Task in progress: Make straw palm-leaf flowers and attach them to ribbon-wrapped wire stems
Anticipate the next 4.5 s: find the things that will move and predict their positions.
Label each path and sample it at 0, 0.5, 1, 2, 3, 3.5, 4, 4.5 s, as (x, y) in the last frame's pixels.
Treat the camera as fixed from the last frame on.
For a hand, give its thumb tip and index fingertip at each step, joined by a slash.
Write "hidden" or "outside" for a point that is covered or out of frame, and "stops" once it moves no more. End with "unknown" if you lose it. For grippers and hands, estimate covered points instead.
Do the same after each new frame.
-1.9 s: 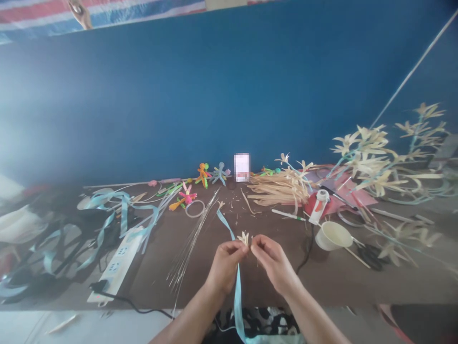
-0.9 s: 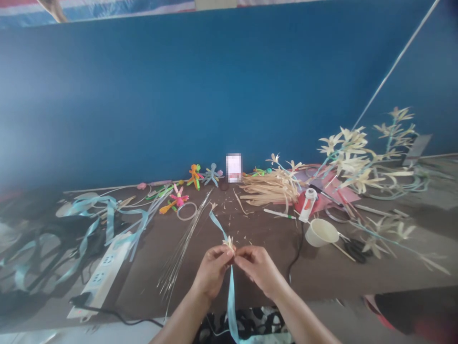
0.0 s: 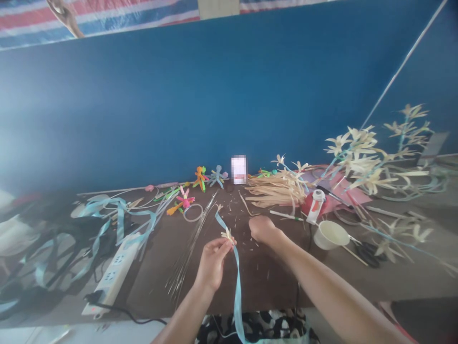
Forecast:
small cream straw flower: (228, 235) (226, 227) (228, 229) (230, 230) (236, 230) (241, 239) (243, 250) (247, 248)
left hand: (231, 244)/(232, 243) (228, 235)/(231, 232) (230, 235)/(233, 234) (233, 238)/(234, 238) (238, 239)/(241, 237) (242, 246)/(245, 247) (240, 251)/(247, 250) (244, 251)/(251, 249)
right hand: (251, 230)/(252, 226) (247, 242)/(247, 245) (244, 243)/(241, 245) (243, 244)/(242, 246) (247, 241)/(250, 240) (249, 245)/(249, 243) (253, 254)/(251, 250) (258, 252)/(257, 248)

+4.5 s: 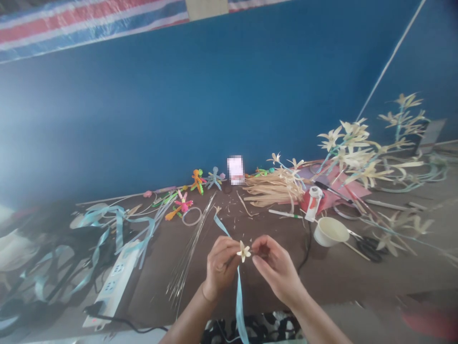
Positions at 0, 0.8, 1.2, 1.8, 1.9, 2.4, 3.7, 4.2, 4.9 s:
small cream straw flower: (244, 251) (247, 257) (247, 255) (252, 265) (253, 265) (246, 253) (246, 253) (232, 231) (235, 233)
left hand: (241, 255)/(248, 252) (243, 260)/(249, 260) (244, 259)/(249, 257) (249, 266)/(254, 264) (249, 265)/(255, 263) (240, 256)/(245, 254) (242, 258)/(243, 255) (235, 241)/(237, 239) (237, 240)/(242, 238)
right hand: (255, 255)/(254, 251) (254, 250)/(258, 261) (255, 247)/(254, 254) (251, 252)/(255, 261) (252, 248)/(255, 260) (253, 258)/(248, 269) (242, 259)/(235, 265) (247, 256)/(247, 262) (244, 245)/(244, 250)

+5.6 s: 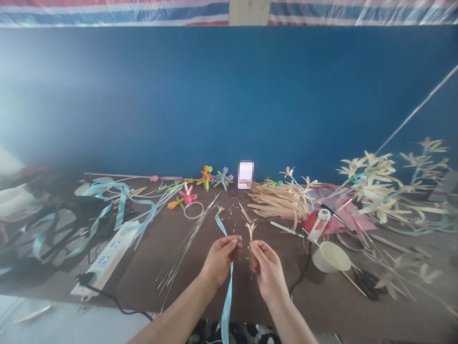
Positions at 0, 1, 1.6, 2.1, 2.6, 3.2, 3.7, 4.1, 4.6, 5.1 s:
small cream straw flower: (250, 229) (251, 231) (252, 234) (247, 239) (241, 243) (246, 237) (240, 238) (251, 234) (251, 233) (251, 223)
wire flower stem with light blue ribbon: (222, 226) (222, 226) (222, 226) (222, 226) (222, 226) (222, 226) (222, 226) (222, 226) (222, 226) (234, 227)
left hand: (237, 241)/(240, 238) (237, 246)/(236, 246) (238, 248)/(237, 246) (245, 255)/(242, 258) (243, 263)/(242, 265) (243, 259)/(241, 261) (244, 255)/(242, 261) (222, 309)/(212, 327) (218, 212)/(216, 218) (232, 211)/(229, 213)
right hand: (254, 245)/(253, 249) (250, 246)/(250, 251) (248, 248)/(249, 253) (246, 255)/(247, 259) (247, 260)/(248, 267) (250, 252)/(252, 260) (246, 254)/(247, 258) (251, 247)/(254, 255) (250, 246)/(251, 251) (246, 233)/(246, 237)

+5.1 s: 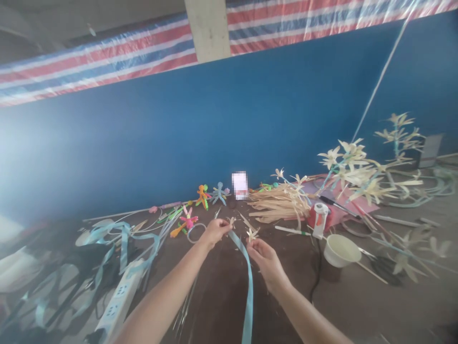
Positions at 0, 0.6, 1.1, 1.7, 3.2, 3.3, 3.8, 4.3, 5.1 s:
small cream straw flower: (252, 235) (270, 223) hidden hidden (262, 235) (262, 234) (259, 230) (256, 226) (244, 247)
wire flower stem with light blue ribbon: (238, 243) (249, 225) (251, 240) (253, 250) (248, 245) (249, 246) (247, 243) (252, 241) (253, 237)
left hand: (233, 226)/(231, 229) (232, 208)/(231, 210) (238, 227)/(236, 228) (244, 240)/(243, 242) (234, 231)/(233, 233) (234, 233)/(233, 235) (239, 234)/(239, 237) (243, 228)/(242, 230) (241, 225)/(241, 228)
right hand: (249, 247)/(251, 251) (268, 238)/(268, 242) (264, 235)/(262, 236) (264, 242)/(264, 244) (260, 236)/(255, 230) unknown

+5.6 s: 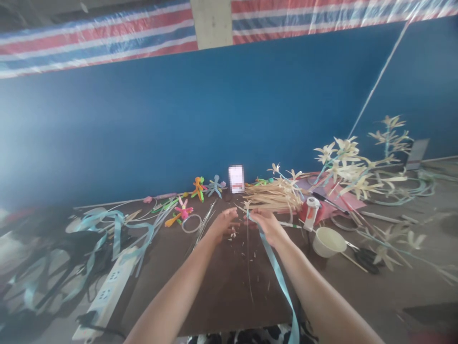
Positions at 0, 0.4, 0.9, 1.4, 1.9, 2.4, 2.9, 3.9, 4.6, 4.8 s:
small cream straw flower: (233, 232) (227, 226) (220, 219) (214, 211) stops
wire flower stem with light blue ribbon: (260, 232) (263, 228) (260, 228) (261, 238) (242, 220) (244, 219) (246, 219) (248, 222) stops
left hand: (236, 214)/(238, 209) (224, 207)/(227, 193) (238, 211)/(241, 205) (243, 218)/(247, 215) (242, 218)/(244, 214) (243, 220)/(244, 216) (244, 220)/(245, 218) (241, 220)/(244, 219) (243, 224)/(243, 223) (242, 226)/(242, 225)
right hand: (251, 214)/(249, 217) (257, 210)/(256, 212) (251, 208)/(251, 211) (246, 215)/(246, 216) (245, 219)/(243, 219) (245, 219)/(244, 220) (247, 219)/(245, 220) (246, 224)/(245, 224) stops

